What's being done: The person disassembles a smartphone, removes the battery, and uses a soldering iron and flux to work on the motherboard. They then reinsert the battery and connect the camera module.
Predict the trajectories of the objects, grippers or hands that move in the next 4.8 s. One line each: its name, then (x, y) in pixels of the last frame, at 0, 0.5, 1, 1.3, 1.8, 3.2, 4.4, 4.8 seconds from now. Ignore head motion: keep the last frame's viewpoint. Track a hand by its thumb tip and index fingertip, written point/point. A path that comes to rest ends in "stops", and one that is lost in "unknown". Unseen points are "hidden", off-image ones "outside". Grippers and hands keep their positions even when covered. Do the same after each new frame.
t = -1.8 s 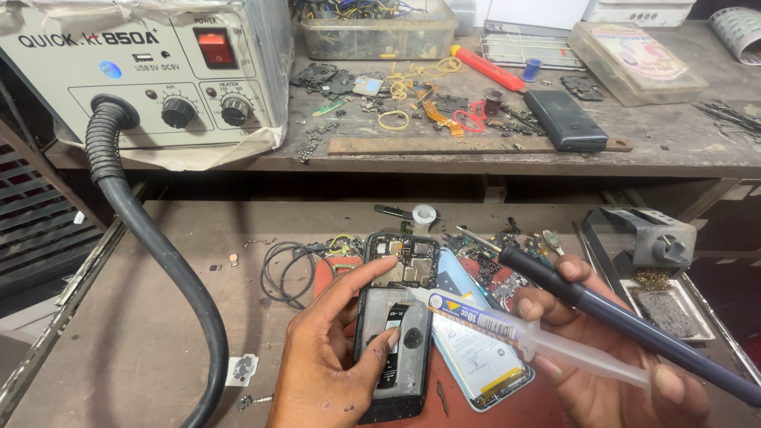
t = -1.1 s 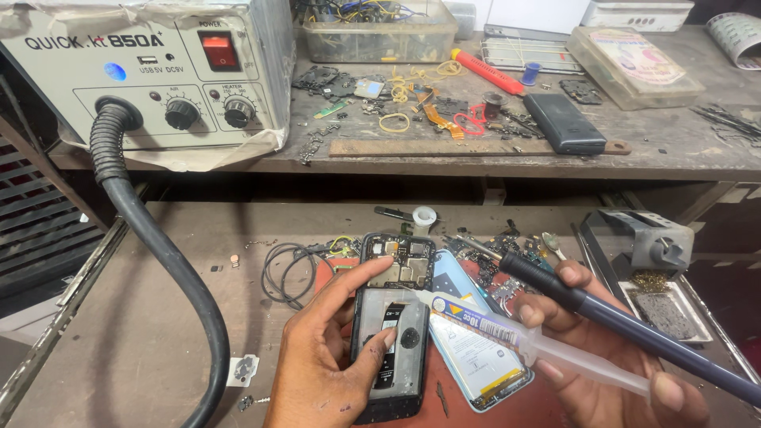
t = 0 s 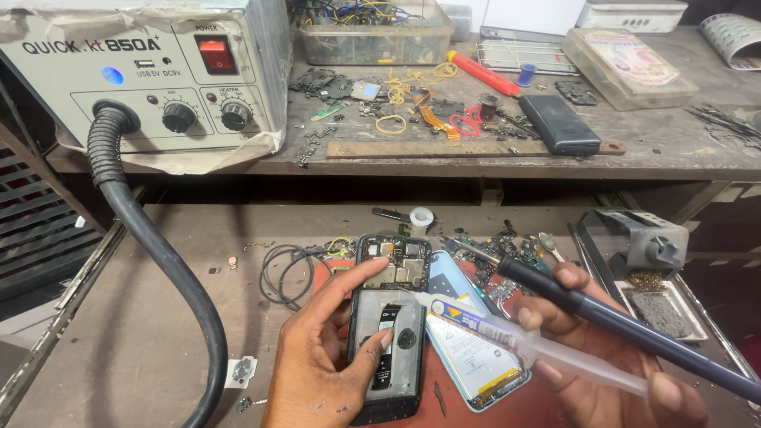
opened black smartphone: (390, 328) (390, 329) (398, 331) (402, 331) (413, 332) stops
dark blue soldering iron: (609, 317) (662, 337) (633, 341) (664, 324) (632, 327) (569, 361) (543, 359) (541, 359)
flux syringe: (524, 342) (574, 338) (541, 297) stops
left hand: (388, 339)/(380, 261) (392, 339)/(380, 256) (401, 341)/(390, 257) (403, 343)/(391, 259) (413, 350)/(424, 316) (409, 346)/(414, 314) (392, 302)/(396, 273) (391, 304)/(397, 276)
right hand: (660, 365)/(566, 279) (616, 409)/(630, 311) (600, 395)/(598, 324) (623, 347)/(616, 295) (661, 319)/(592, 292) (551, 341)/(531, 321) (509, 346)/(499, 327) (502, 346)/(490, 327)

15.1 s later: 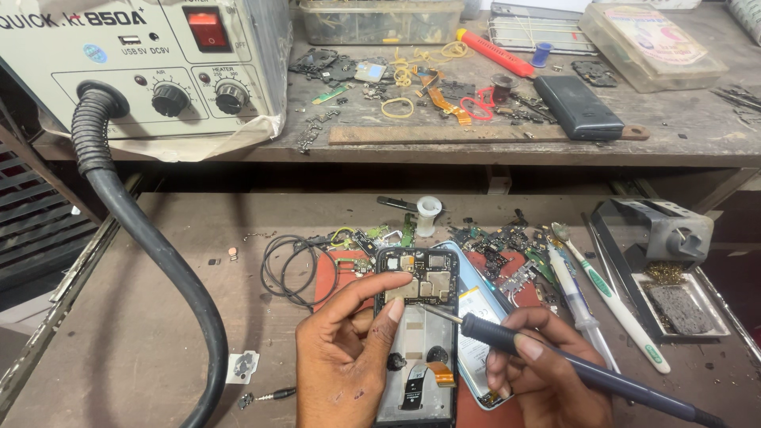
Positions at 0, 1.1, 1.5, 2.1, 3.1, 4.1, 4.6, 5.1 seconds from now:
right hand: (528, 342)/(509, 328) (544, 334)/(526, 339) (534, 338)/(515, 342) (525, 342)/(509, 343) (527, 336)/(512, 336) (524, 338)/(510, 335) (526, 337)/(512, 329) (518, 347)/(511, 331)

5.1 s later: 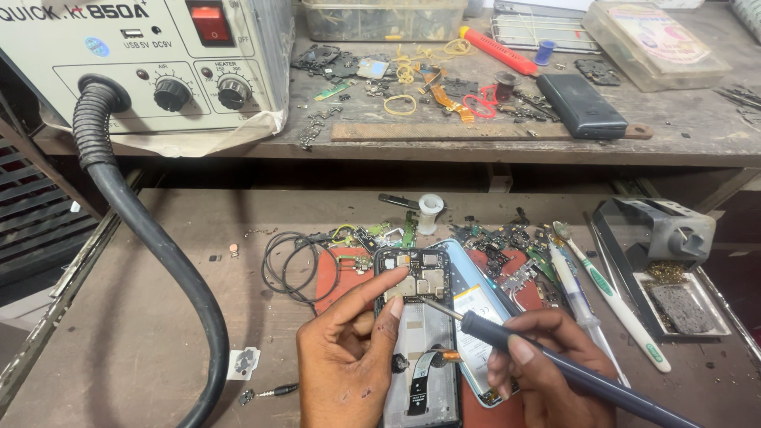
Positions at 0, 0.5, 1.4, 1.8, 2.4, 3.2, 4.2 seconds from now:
opened black smartphone: (417, 339) (416, 339) (367, 334) (358, 336) (397, 342) (411, 342) (459, 364)
dark blue soldering iron: (559, 366) (558, 368) (560, 397) (598, 380) (600, 369) (586, 329) (571, 316)
left hand: (401, 306)/(403, 266) (400, 309)/(400, 264) (344, 291)/(341, 251) (335, 291)/(332, 253) (381, 311)/(385, 274) (392, 313)/(387, 266) (437, 344)/(413, 278)
right hand: (519, 345)/(512, 329) (515, 345)/(512, 330) (496, 379)/(502, 366) (546, 341)/(550, 374) (575, 343)/(551, 330) (611, 314)/(567, 281) (497, 315)/(534, 265)

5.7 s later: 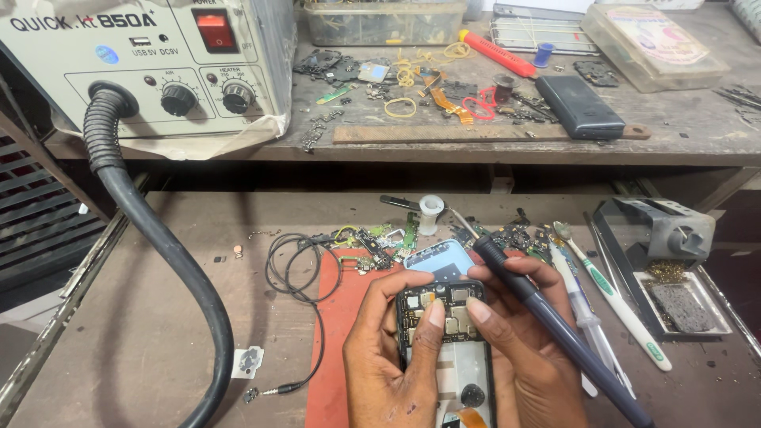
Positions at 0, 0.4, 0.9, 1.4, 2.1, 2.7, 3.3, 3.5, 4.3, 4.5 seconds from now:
opened black smartphone: (447, 360) (450, 350) (461, 344) (472, 353) (477, 352) (472, 350) (448, 333) (437, 325) (444, 313) (449, 313)
dark blue soldering iron: (547, 314) (555, 310) (569, 313) (575, 320) (588, 317) (587, 320) (698, 333) outside outside outside
left hand: (440, 310)/(432, 279) (437, 306)/(423, 263) (441, 308)/(445, 274) (459, 308)/(461, 302) (475, 331)/(463, 275) (458, 318)/(458, 277) (434, 298)/(427, 266) (417, 299)/(416, 264) (423, 285)/(413, 257) (430, 286)/(421, 257)
right hand: (475, 312)/(507, 261) (481, 309)/(519, 257) (492, 311)/(534, 259) (504, 324)/(551, 272) (512, 320)/(559, 266) (507, 318)/(556, 265) (686, 306)/(643, 265) outside/(749, 283) outside outside

